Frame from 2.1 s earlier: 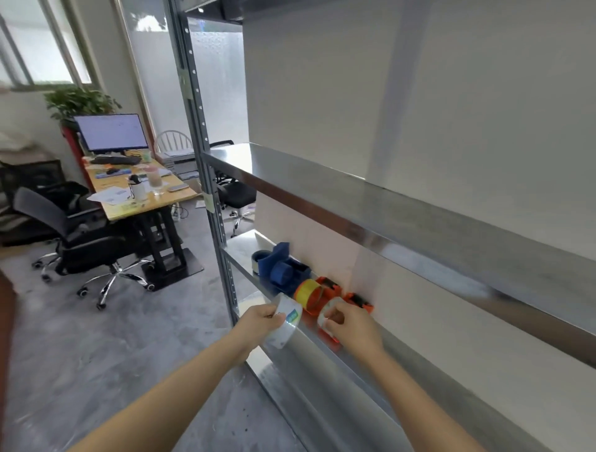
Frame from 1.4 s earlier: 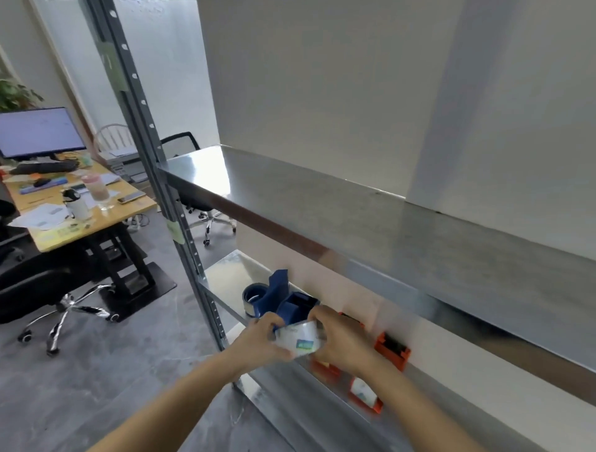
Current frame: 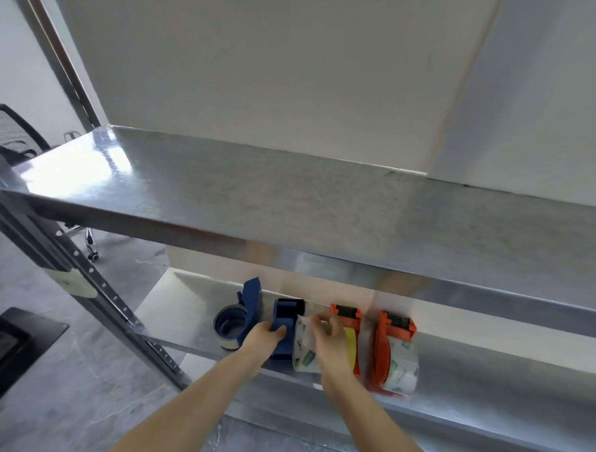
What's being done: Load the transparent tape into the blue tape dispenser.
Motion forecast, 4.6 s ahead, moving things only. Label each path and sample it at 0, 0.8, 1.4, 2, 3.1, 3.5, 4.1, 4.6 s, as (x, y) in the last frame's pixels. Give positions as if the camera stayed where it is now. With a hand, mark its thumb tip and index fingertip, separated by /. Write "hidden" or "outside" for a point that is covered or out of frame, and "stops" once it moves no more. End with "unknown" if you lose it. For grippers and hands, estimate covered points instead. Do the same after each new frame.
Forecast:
transparent tape roll with green label: (305, 347) (267, 325) (257, 325) (261, 344) (247, 320) (270, 325) (282, 335) (273, 335)
blue tape dispenser: (285, 326) (267, 306) (263, 303) (274, 316) (265, 302) (276, 314) (288, 327) (281, 329)
left hand: (285, 330)/(282, 340) (274, 340)/(275, 319) (264, 347)/(266, 315) (266, 372)/(270, 337) (259, 325)/(266, 334) (282, 308)/(283, 311) (293, 317)/(291, 323) (234, 304)/(228, 304)
right hand: (314, 316)/(311, 322) (276, 306)/(276, 304) (297, 289)/(295, 300) (304, 275)/(304, 279) (296, 276)/(285, 279) (284, 279)/(272, 299) (284, 323)/(282, 322) (262, 321)/(270, 296)

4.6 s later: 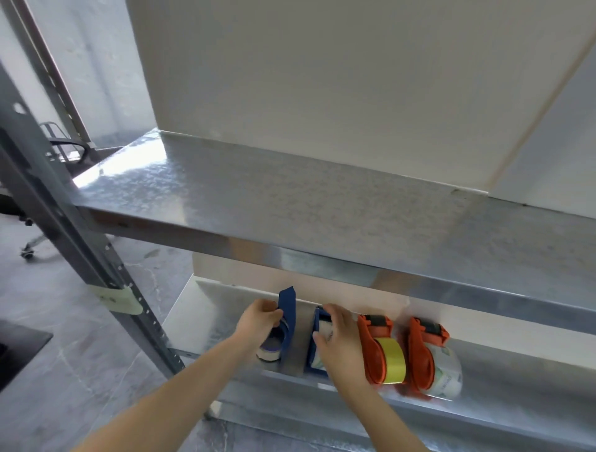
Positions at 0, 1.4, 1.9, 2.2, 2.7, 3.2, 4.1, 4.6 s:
blue tape dispenser: (282, 323) (261, 334) (268, 335) stops
whitish tape roll: (269, 348) (280, 324) (340, 346) (469, 406) outside outside outside outside
left hand: (280, 316)/(276, 316) (251, 340)/(253, 330) (308, 324)/(307, 297) (411, 370)/(409, 340) outside outside outside outside
right hand: (312, 333)/(318, 307) (283, 324)/(289, 312) (341, 337)/(353, 307) (471, 401)/(484, 369) outside outside outside outside

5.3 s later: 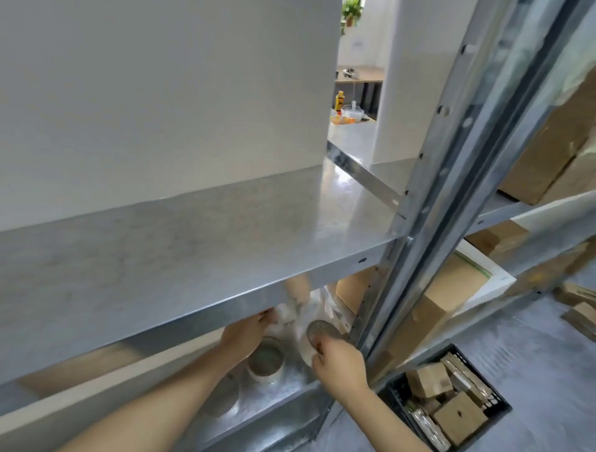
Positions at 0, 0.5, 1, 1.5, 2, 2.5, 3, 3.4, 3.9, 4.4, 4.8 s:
transparent tape roll with green label: (280, 315) (135, 372) outside hidden hidden hidden hidden hidden hidden hidden hidden
left hand: (276, 312)/(278, 312) (110, 363)/(107, 373) outside unknown
right hand: (320, 352)/(318, 349) (252, 339)/(254, 334) outside unknown

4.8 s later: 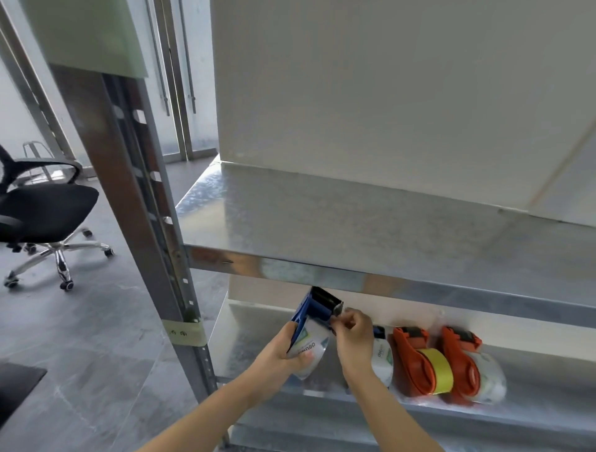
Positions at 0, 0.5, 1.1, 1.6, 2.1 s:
blue tape dispenser: (313, 322) (323, 333) (323, 328) (307, 326) (304, 346)
transparent tape roll with green label: (310, 349) (321, 357) (313, 353) (299, 352) (302, 367)
left hand: (312, 352)/(313, 332) (328, 373)/(324, 340) (318, 345)/(327, 344) (305, 340)/(315, 342) (314, 358)/(310, 358)
right hand: (334, 319)/(337, 330) (355, 289)/(355, 298) (330, 294)/(321, 294) (318, 292)/(305, 298) (320, 334)/(311, 344)

